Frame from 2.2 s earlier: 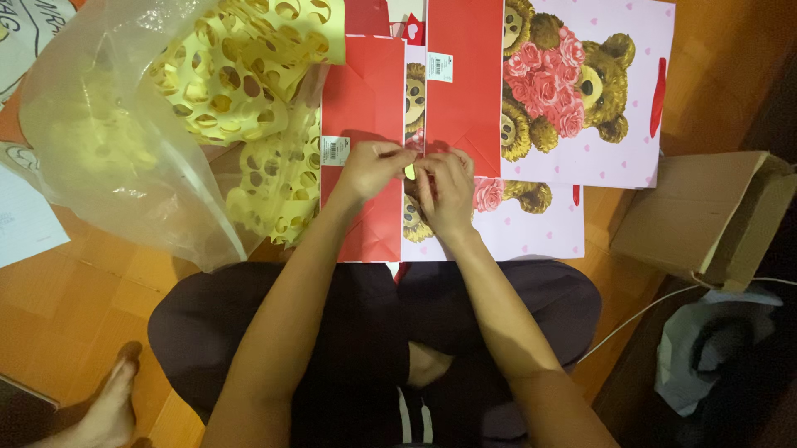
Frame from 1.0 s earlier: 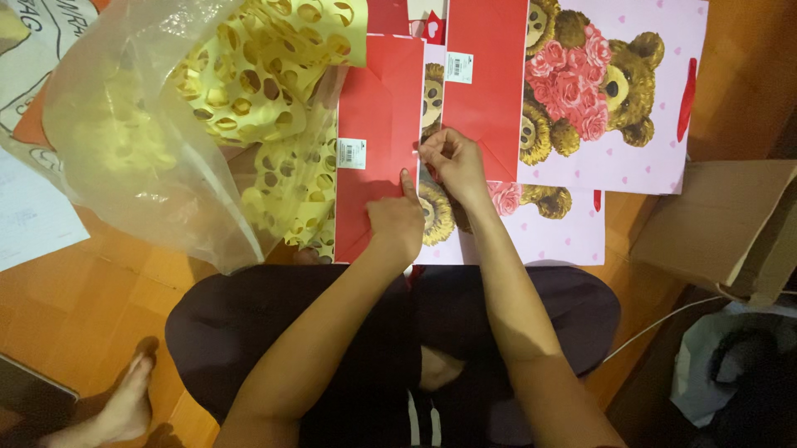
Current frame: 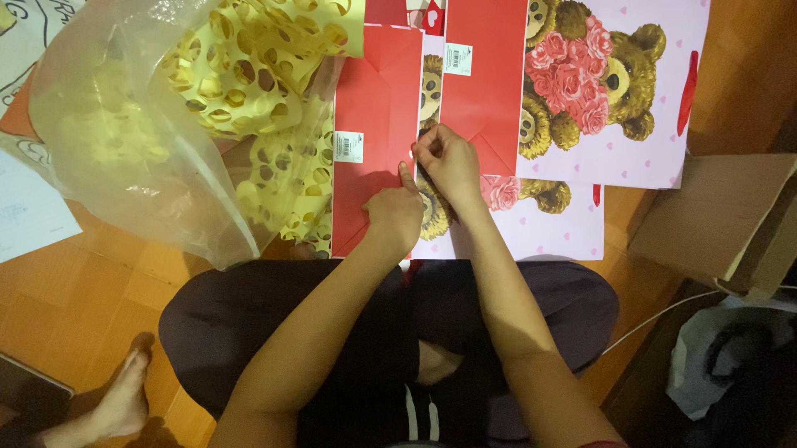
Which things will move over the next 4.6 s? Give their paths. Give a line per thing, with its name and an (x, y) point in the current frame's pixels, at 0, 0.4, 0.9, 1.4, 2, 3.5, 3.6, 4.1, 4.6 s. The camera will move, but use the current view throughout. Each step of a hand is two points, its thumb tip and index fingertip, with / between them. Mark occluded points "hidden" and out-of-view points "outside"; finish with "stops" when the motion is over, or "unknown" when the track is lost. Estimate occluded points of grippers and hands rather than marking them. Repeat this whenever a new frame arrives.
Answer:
pink teddy bear gift bag with red base: (479, 204) (479, 204) (479, 204) (479, 204) (479, 204) (479, 204) (479, 204) (454, 199) (439, 178)
left hand: (405, 211)/(397, 164) (406, 213)/(397, 165) (402, 221)/(395, 168) (403, 207)/(398, 158) (405, 198)/(405, 152) (407, 198)/(407, 144) (400, 197)/(409, 140) (301, 156)/(290, 156) (368, 170)/(370, 169)
right hand: (414, 145)/(423, 149) (413, 148)/(428, 139) (450, 148)/(450, 153) (423, 203)/(423, 182) (420, 214)/(418, 196) (398, 247)/(402, 217) (399, 247)/(404, 222) (406, 252)/(391, 205) (463, 219)/(458, 212)

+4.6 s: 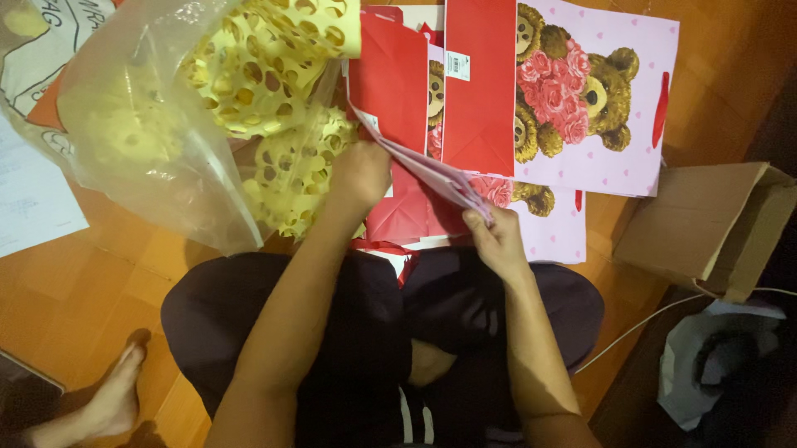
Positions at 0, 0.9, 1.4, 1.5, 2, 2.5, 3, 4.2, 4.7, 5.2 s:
pink teddy bear gift bag with red base: (442, 174) (478, 186) (472, 189) (473, 189) (476, 185) (476, 186) (480, 189) (475, 164) (404, 174) (416, 177)
pink teddy bear gift bag with red base: (557, 97) (557, 97) (557, 97) (557, 97) (557, 97) (557, 97) (557, 97) (566, 96) (517, 129) (527, 131)
left hand: (375, 168)/(376, 167) (411, 173)/(408, 162) (416, 203)/(413, 189) (415, 208)/(412, 193) (414, 213)/(409, 194) (413, 206)/(404, 184) (370, 147)/(355, 138) (363, 138)/(358, 144) (379, 135)/(366, 132) (391, 148)/(379, 144)
right hand: (466, 210)/(461, 206) (453, 240)/(450, 212) (453, 258)/(452, 222) (456, 255)/(454, 220) (457, 255)/(454, 219) (432, 273)/(443, 219) (427, 266)/(443, 208) (505, 158)/(502, 148) (446, 247)/(451, 233) (413, 264)/(440, 207)

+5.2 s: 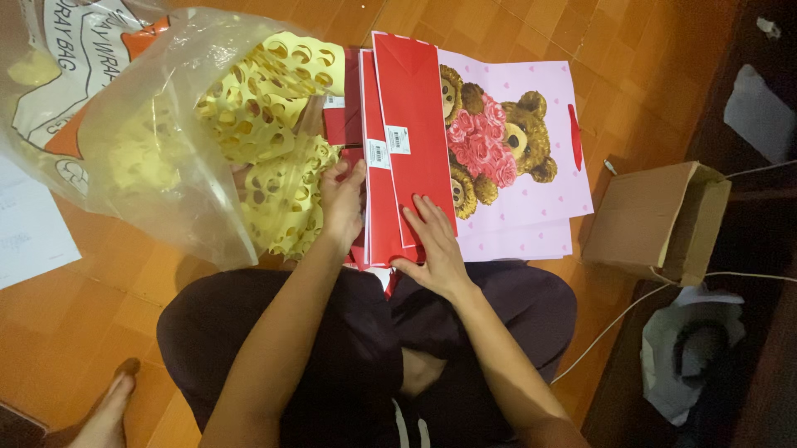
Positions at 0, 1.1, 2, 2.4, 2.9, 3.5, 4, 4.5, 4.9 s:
pink teddy bear gift bag with red base: (385, 187) (377, 185) (387, 184) (499, 165) (532, 129) (393, 124) stops
pink teddy bear gift bag with red base: (481, 142) (482, 157) (491, 152) (505, 142) (534, 112) (525, 104) (504, 110) stops
pink teddy bear gift bag with red base: hidden (358, 177) (368, 179) (445, 180) (451, 193) (428, 216) stops
left hand: (360, 164)/(350, 163) (371, 179)/(341, 161) (378, 180)/(349, 160) (384, 179)/(356, 156) (376, 203)/(351, 170) (356, 213)/(342, 180) (387, 206)/(394, 194) (398, 224)/(382, 187) (401, 257)/(391, 217)
right hand: (389, 263)/(407, 208) (379, 273)/(394, 223) (388, 261)/(400, 218) (475, 207)/(474, 178) (512, 145)/(520, 118) (426, 180)/(413, 154) (415, 192)/(410, 191) (413, 188)/(413, 189) (410, 179)/(400, 189)

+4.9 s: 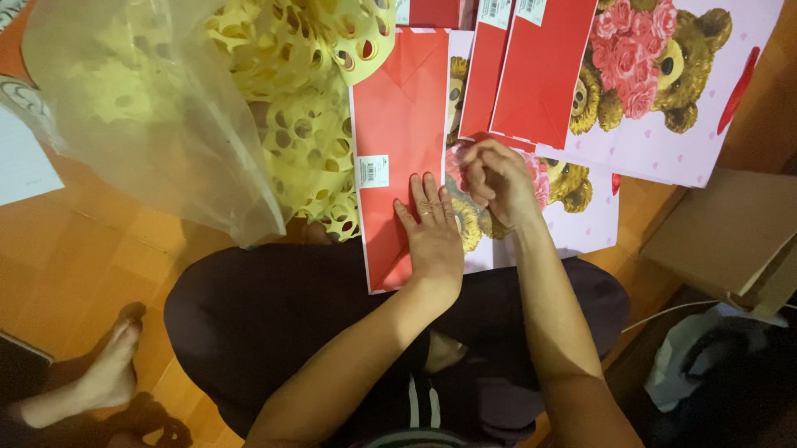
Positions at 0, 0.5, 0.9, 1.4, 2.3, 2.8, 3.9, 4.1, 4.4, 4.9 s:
small clear sticker: (458, 159) (450, 162) (447, 163) (446, 161) (444, 166) (444, 167) (443, 166) (444, 165) (443, 165) hidden
right hand: (484, 151)/(466, 159) (480, 155)/(459, 164) (476, 156)/(455, 166) stops

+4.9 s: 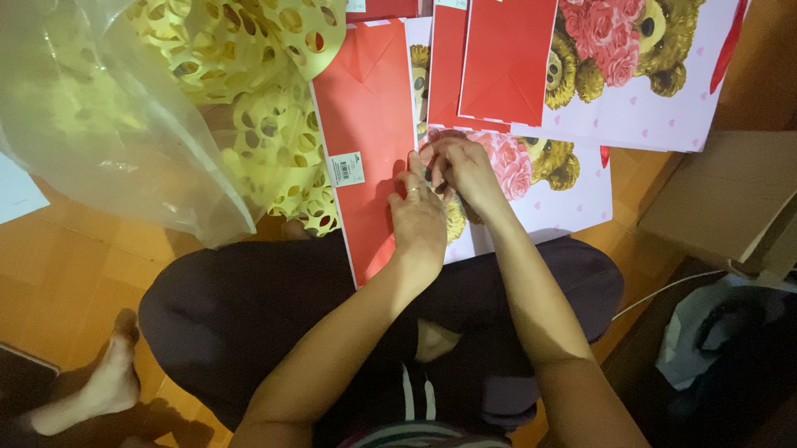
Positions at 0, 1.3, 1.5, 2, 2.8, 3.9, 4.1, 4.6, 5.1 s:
pink teddy bear gift bag with red base: (448, 60) (448, 60) (448, 60) (448, 60) (448, 60) (560, 139) (355, 130) (360, 117) (349, 105)
pink teddy bear gift bag with red base: (601, 37) (601, 37) (601, 37) (601, 37) (601, 37) (613, 84) (499, 103) (495, 75) (489, 51)
pink teddy bear gift bag with red base: (456, 165) (456, 165) (456, 165) (466, 165) (472, 156) (444, 131) (489, 225) (508, 207) (528, 182)
left hand: (423, 222)/(417, 184) (448, 216)/(443, 195) (344, 135)/(321, 108) (349, 128)/(322, 73) (369, 96)/(356, 60) (381, 106)/(372, 80) (309, 84)/(347, 70) (306, 75)/(321, 57) (363, 103)/(329, 67)
right hand: (449, 144)/(424, 159) (465, 139)/(445, 161) (467, 140)/(447, 160) (489, 147)/(473, 146) (452, 137)/(494, 82) (531, 241)/(544, 205) (399, 262)/(407, 215) (428, 235)/(416, 213) (403, 250)/(410, 194)

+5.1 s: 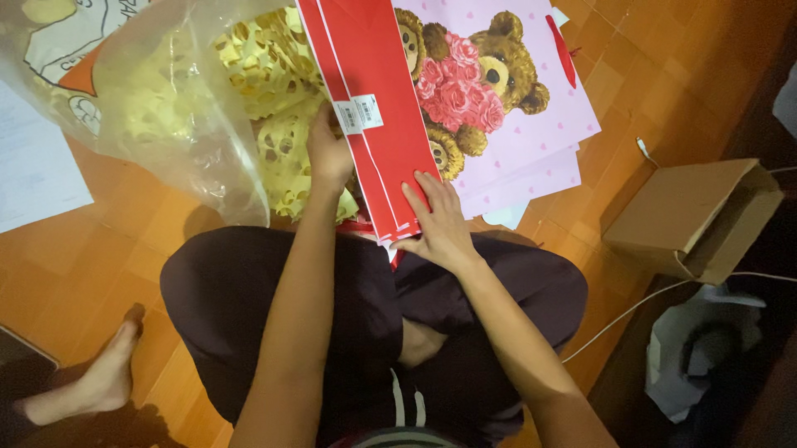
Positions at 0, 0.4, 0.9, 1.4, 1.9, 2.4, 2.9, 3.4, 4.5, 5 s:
pink teddy bear gift bag with red base: (357, 124) (365, 115) (357, 123) (367, 106) (371, 116) (373, 120) (378, 113) (379, 119) (483, 117) (561, 98)
pink teddy bear gift bag with red base: (458, 87) (460, 90) (471, 95) (485, 81) (488, 93) (493, 95) (488, 102) (484, 103) (492, 103) (587, 84)
pink teddy bear gift bag with red base: (504, 189) (511, 189) (518, 198) (532, 192) (543, 197) (544, 198) (531, 196) (534, 195) (547, 192) (608, 181)
left hand: (368, 123)/(343, 103) (390, 129)/(385, 122) (408, 133)/(409, 133) (412, 135)/(413, 136) (413, 139)/(414, 141) (413, 144)/(414, 145) (380, 125)/(388, 124) (359, 124)/(373, 119) (368, 132)/(353, 137) (367, 137)/(340, 125)
right hand: (404, 243)/(407, 186) (440, 208)/(426, 181) (432, 229)/(418, 193) (446, 214)/(433, 179) (452, 224)/(442, 185) (452, 229)/(447, 188) (447, 219)/(440, 180) (414, 236)/(439, 180) (499, 184)/(501, 192) (555, 146)/(556, 131)

